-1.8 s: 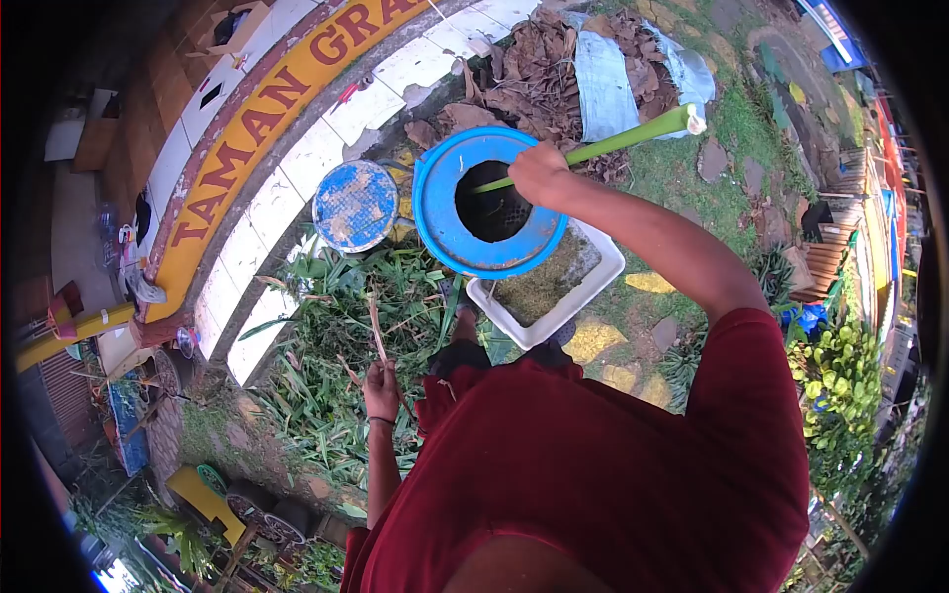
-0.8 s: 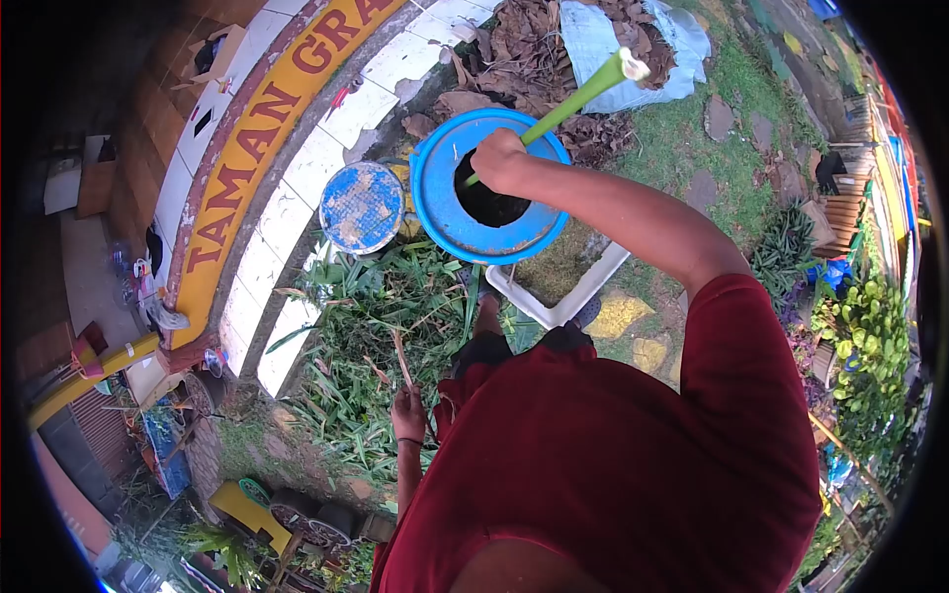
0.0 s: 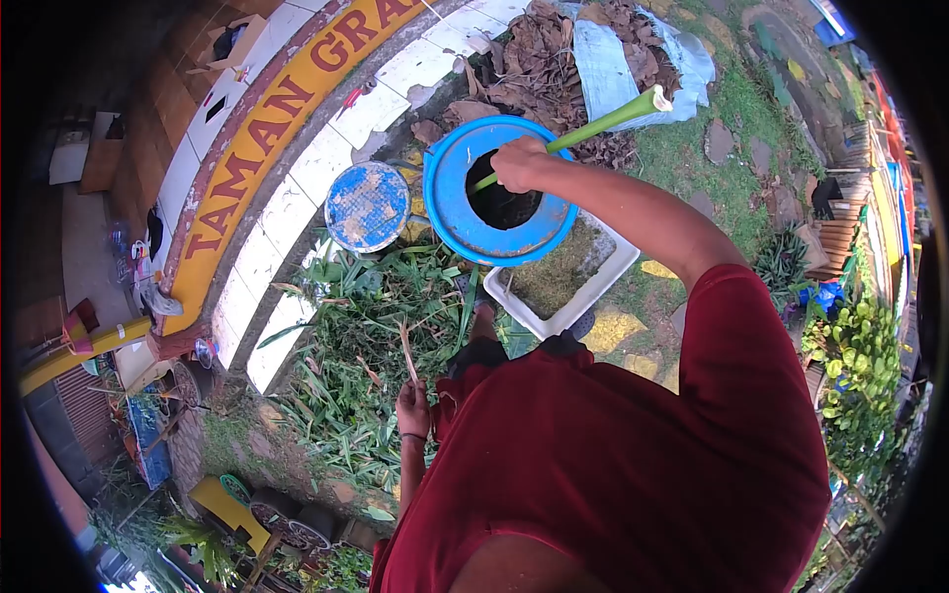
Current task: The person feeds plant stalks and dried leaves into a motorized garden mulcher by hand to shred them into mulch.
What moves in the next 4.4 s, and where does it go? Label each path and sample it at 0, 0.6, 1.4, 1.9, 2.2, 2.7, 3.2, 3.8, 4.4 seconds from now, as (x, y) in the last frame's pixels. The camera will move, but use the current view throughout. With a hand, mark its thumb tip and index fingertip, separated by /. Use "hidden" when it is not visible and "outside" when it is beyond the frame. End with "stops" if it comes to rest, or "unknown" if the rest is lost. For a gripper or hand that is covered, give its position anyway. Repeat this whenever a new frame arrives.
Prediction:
long green plant stalk: (568, 141) (572, 140) (568, 115) (582, 114) (556, 141) (559, 128) (567, 112) (554, 121) (543, 115)
right hand: (522, 180)/(519, 176) (523, 177)/(518, 172) (522, 157)/(517, 150) (537, 156)/(533, 149) (537, 195)/(538, 186) (532, 171)/(530, 168) (520, 159)/(521, 154) (535, 173)/(531, 169) (519, 173)/(515, 167)

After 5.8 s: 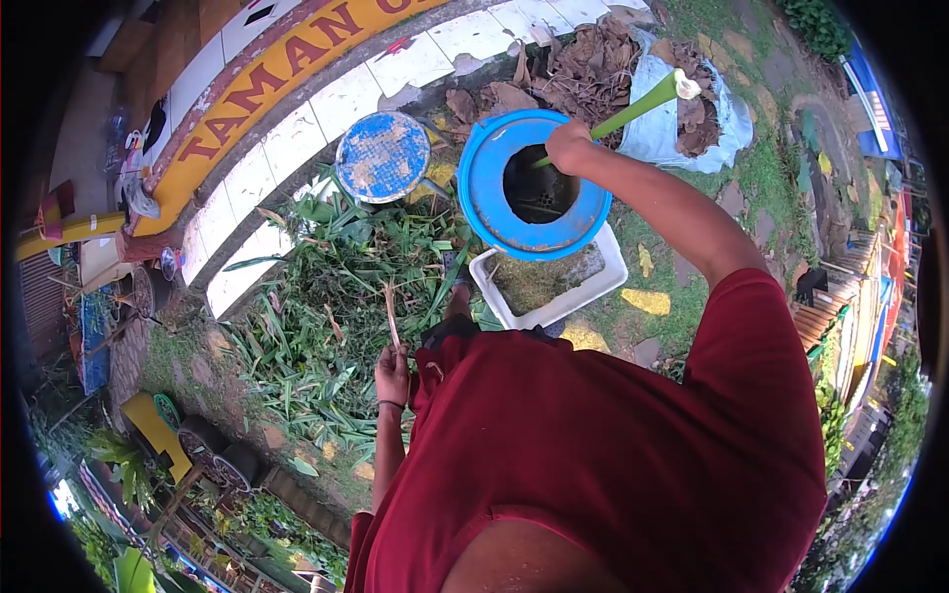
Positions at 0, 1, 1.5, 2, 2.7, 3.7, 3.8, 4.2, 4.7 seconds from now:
long green plant stalk: (609, 126) (596, 164) (624, 135) (622, 127) (643, 146) (661, 229) (660, 241) (670, 310) (628, 339)
thin dried brown leaf stalk: (394, 337) (407, 326) (404, 328) (397, 331) (396, 328) (375, 320) (375, 317) (362, 288) (406, 304)
left hand: (403, 347)/(408, 351) (412, 335)/(415, 341) (412, 337)/(413, 342) (405, 340)/(408, 344) (403, 340)/(407, 341) (384, 335)/(388, 337) (382, 332)/(386, 333) (369, 301)/(377, 299) (409, 317)/(411, 320)
right hand: (571, 162)/(570, 154) (573, 191)/(571, 184) (574, 161)/(572, 157) (571, 153)/(568, 147) (598, 163)/(594, 157) (670, 249)/(682, 266) (685, 275)/(689, 292) (675, 336)/(671, 354) (634, 352)/(628, 368)

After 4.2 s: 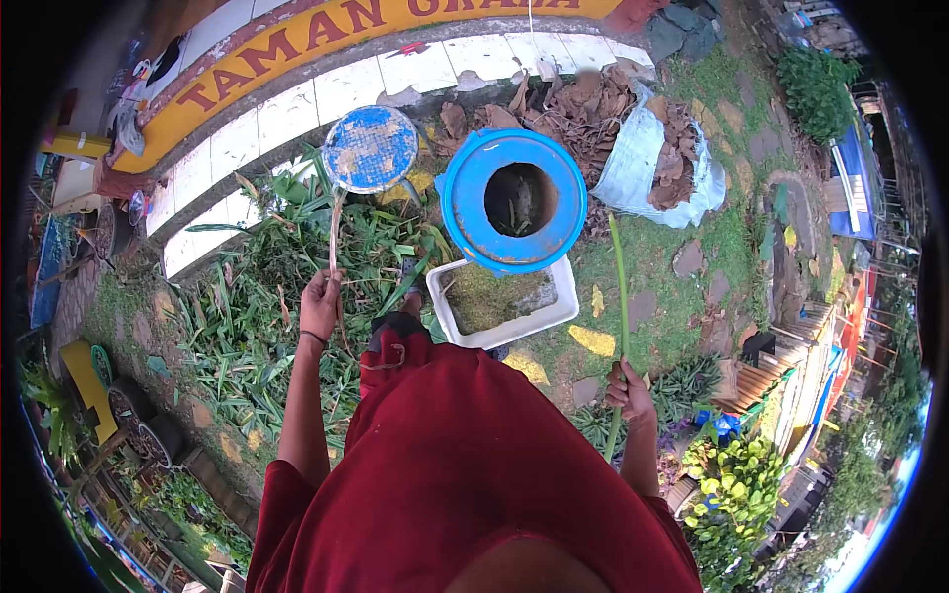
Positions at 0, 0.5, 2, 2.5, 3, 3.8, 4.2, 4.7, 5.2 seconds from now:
long green plant stalk: (624, 334) (578, 360) (536, 347) (541, 344) stops
thin dried brown leaf stalk: (332, 259) (370, 286) (370, 303) (378, 300) (376, 300) (378, 302) (374, 305) stops
left hand: (337, 274)/(343, 275) (371, 299)/(372, 303) (374, 305)/(368, 307) (382, 304)/(375, 309) (382, 305)/(375, 309) (382, 307)/(376, 311) (378, 311)/(372, 316) stops
right hand: (627, 359)/(621, 376) (582, 374)/(575, 388) (549, 364)/(550, 375) (553, 359)/(554, 372) (555, 359)/(555, 371) (560, 354)/(559, 367) (556, 360)/(555, 373) stops

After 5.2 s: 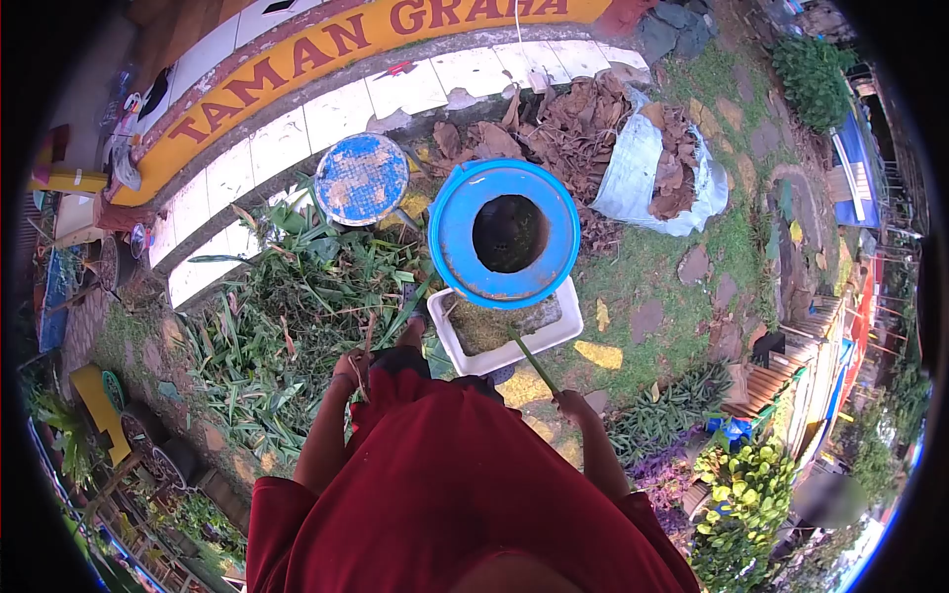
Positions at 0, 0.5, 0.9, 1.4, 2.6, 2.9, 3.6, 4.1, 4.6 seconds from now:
long green plant stalk: (543, 375) (542, 374) (548, 389) (560, 426) stops
thin dried brown leaf stalk: (368, 350) (367, 351) (369, 356) (391, 368) (401, 395) (401, 392) (403, 395) (417, 393) (412, 390)
left hand: (372, 355)/(367, 356) (369, 355)/(365, 360) (374, 366)/(369, 368) (393, 379)/(386, 378) (401, 411)/(394, 411) (399, 416)/(394, 411) (403, 409)/(398, 407) (416, 414)/(407, 410) (409, 409)/(402, 408)
right hand: (553, 392)/(553, 403) (553, 391)/(552, 401) (553, 397)/(552, 409) (555, 421)/(553, 433) (558, 435)/(564, 439) (559, 437)/(562, 439) (554, 425)/(557, 434) stops

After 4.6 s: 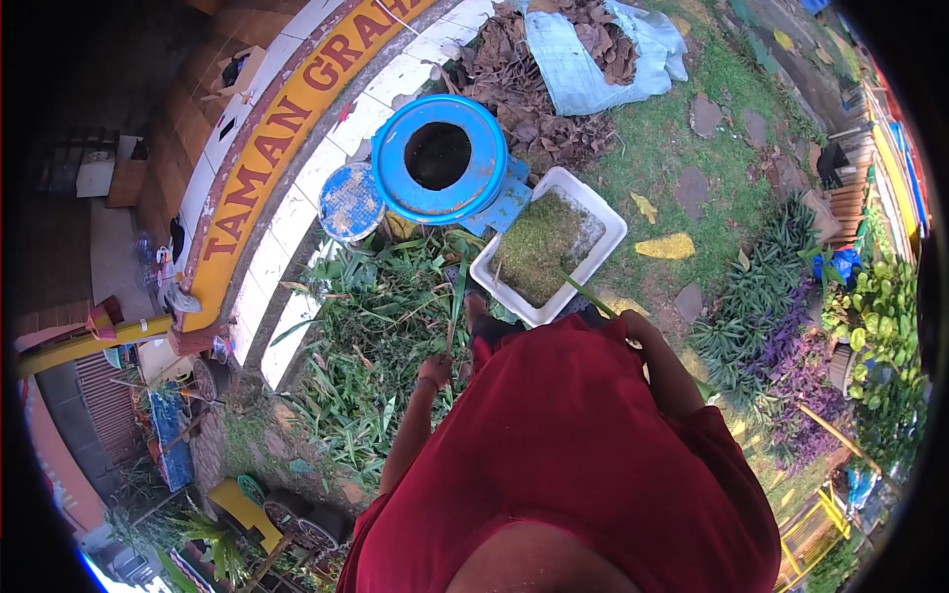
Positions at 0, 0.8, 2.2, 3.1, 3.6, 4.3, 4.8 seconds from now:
long green plant stalk: (608, 311) (608, 310) (619, 312) (615, 293) (605, 294) (558, 306) (450, 321)
thin dried brown leaf stalk: (449, 338) (450, 341) (368, 117) hidden hidden hidden hidden
left hand: (451, 356)/(450, 360) (456, 363)/(451, 365) (354, 95)/(361, 94) (372, 195)/(365, 185) (493, 391)/(494, 390) (429, 389)/(431, 388) (389, 371)/(384, 375)
right hand: (607, 318)/(619, 328) (608, 317)/(621, 325) (627, 321)/(634, 333) (629, 310)/(632, 320) (617, 309)/(626, 311) (570, 309)/(585, 309) (460, 319)/(474, 319)

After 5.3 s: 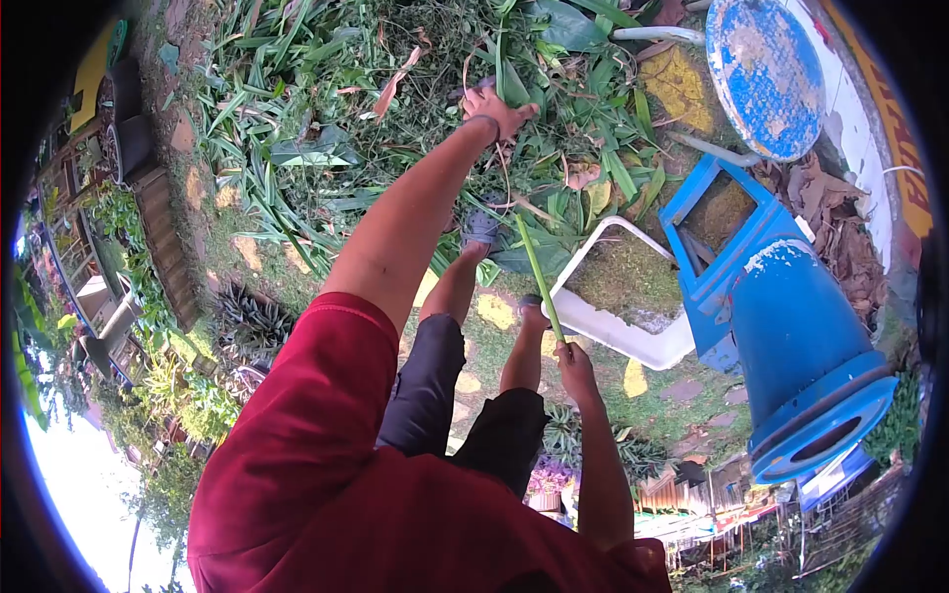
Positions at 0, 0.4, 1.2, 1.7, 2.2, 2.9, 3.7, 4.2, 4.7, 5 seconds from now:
long green plant stalk: (549, 307) (537, 304) (614, 127) (559, 150) (541, 192) (546, 237) (539, 198) (572, 214) (635, 325) (617, 429)
bunch of green leaves: hidden hidden (331, 121) (419, 65) (499, 66) (391, 70) (412, 78) (344, 89) (105, 222) hidden
left hand: (535, 109)/(486, 84) (506, 96)/(529, 62) (357, 226)/(356, 190) (435, 134)/(431, 98) (524, 78)/(526, 56) (418, 104)/(415, 70) (419, 108)/(404, 100) (295, 111)/(299, 116) (49, 245)/(51, 223) unknown
right hand: (560, 343)/(559, 353) (547, 332)/(546, 342) (614, 129)/(617, 137) (563, 164)/(571, 155) (548, 214)/(555, 208) (558, 253)/(562, 249) (555, 233)/(559, 237) (593, 270)/(596, 266) (632, 398)/(630, 383) (617, 469)/(629, 450)

